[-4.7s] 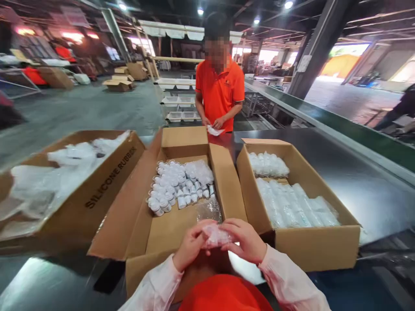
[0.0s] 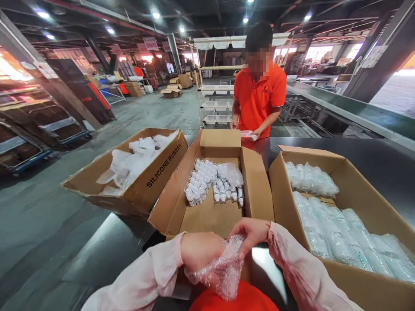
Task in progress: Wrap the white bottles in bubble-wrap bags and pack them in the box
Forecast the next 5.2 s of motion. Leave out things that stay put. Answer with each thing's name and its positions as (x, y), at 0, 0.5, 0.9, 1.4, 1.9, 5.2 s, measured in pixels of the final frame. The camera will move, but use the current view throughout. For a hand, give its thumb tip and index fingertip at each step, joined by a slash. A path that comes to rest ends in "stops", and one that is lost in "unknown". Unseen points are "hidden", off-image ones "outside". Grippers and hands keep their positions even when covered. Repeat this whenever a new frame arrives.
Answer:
bubble-wrap bag: (220, 270) (226, 211) (232, 228) (228, 243) (240, 243) hidden
left hand: (222, 287)/(232, 275) (225, 229)/(226, 217) (224, 224)/(226, 222) (222, 236)/(223, 231) (243, 235)/(243, 237) unknown
right hand: (243, 259)/(228, 245) (243, 229)/(240, 219) (240, 252)/(235, 228) (242, 246)/(239, 233) (245, 269)/(242, 235) unknown

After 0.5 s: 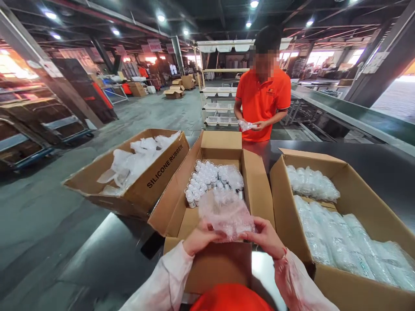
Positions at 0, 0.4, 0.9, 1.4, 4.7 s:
bubble-wrap bag: (226, 214) (232, 232) (228, 247) (239, 247) hidden
left hand: (224, 233)/(226, 221) (223, 228)/(225, 225) (221, 240)/(222, 235) (242, 239)/(242, 240) unknown
right hand: (243, 233)/(240, 223) (239, 257)/(235, 232) (241, 251)/(238, 237) (245, 274)/(241, 239) unknown

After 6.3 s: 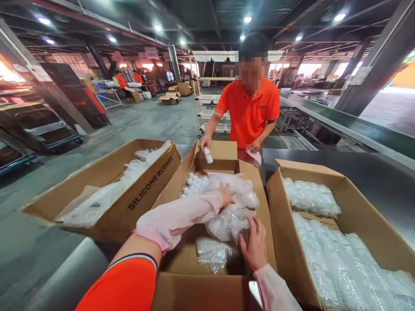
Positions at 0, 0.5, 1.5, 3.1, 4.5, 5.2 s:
bunch of bubble-wrap bags: (232, 206) (217, 198) (212, 210) stops
bubble-wrap bag: hidden hidden hidden (219, 266) (221, 269) (218, 285)
left hand: (229, 212)/(234, 204) (216, 249)/(223, 229) (208, 266)/(211, 257) unknown
right hand: (240, 232)/(245, 218) (228, 195)/(229, 186) (260, 201)/(262, 194) (221, 271)/(220, 261) (237, 262)/(233, 263) (225, 270)/(226, 274)

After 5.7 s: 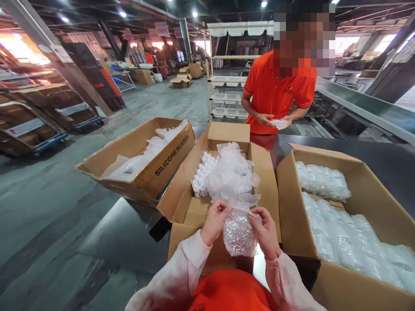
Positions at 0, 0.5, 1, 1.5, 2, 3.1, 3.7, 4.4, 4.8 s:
bubble-wrap bag: (239, 230) (239, 230) (238, 223) (237, 227) (251, 226) (259, 216) (278, 217) (267, 216) (274, 222)
small white bottle: hidden hidden hidden hidden hidden (221, 228) (261, 222) (262, 216) (262, 218)
left hand: (231, 208)/(228, 211) (234, 211)/(236, 217) (235, 216)/(230, 201) (234, 219)/(232, 205) (249, 245)/(248, 221) (220, 234)/(225, 235) unknown
right hand: (249, 214)/(251, 214) (247, 218)/(243, 218) (257, 213)/(260, 219) (246, 212)/(248, 200) (250, 216)/(249, 219) (263, 224)/(260, 223) (268, 239)/(261, 229) (264, 240)/(256, 226) (261, 245)/(251, 232)

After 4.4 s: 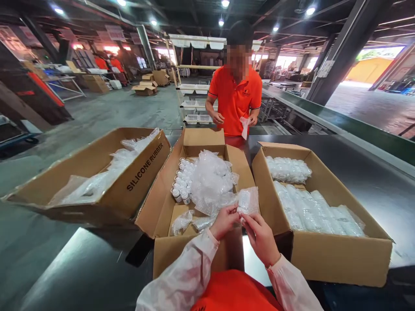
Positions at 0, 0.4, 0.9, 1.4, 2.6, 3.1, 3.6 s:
bubble-wrap bag: (247, 202) (253, 206) (239, 206) (235, 218) (233, 242) (230, 239) (231, 250)
small white bottle: (243, 203) (243, 205) (243, 204) (239, 211) (234, 245) (228, 247) (231, 268)
left hand: (245, 214)/(245, 212) (241, 218)/(241, 218) (238, 208)/(239, 214) unknown
right hand: (247, 223)/(239, 213) (245, 228)/(235, 219) (234, 233)/(224, 226) (245, 210)/(240, 205) (237, 230)/(235, 235) (234, 245)/(232, 250) (231, 252)/(237, 257)

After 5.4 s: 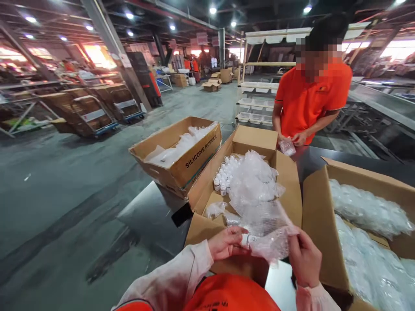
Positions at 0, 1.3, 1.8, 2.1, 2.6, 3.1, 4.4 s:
small white bottle: (253, 243) (158, 232) (203, 208) (216, 206) (228, 216) (241, 240) (245, 225)
bubble-wrap bag: hidden (215, 202) (225, 219) (244, 225) (262, 229) hidden (249, 224)
left hand: (242, 236)/(245, 232) (153, 247)/(170, 228) (213, 217)/(207, 201) (230, 212)/(228, 210) (240, 218)/(235, 216) (237, 254)/(243, 232) (245, 240)/(241, 239)
right hand: (291, 233)/(287, 225) (211, 212)/(212, 208) (219, 207)/(221, 211) (267, 239)/(257, 225) (291, 233)/(287, 234) unknown

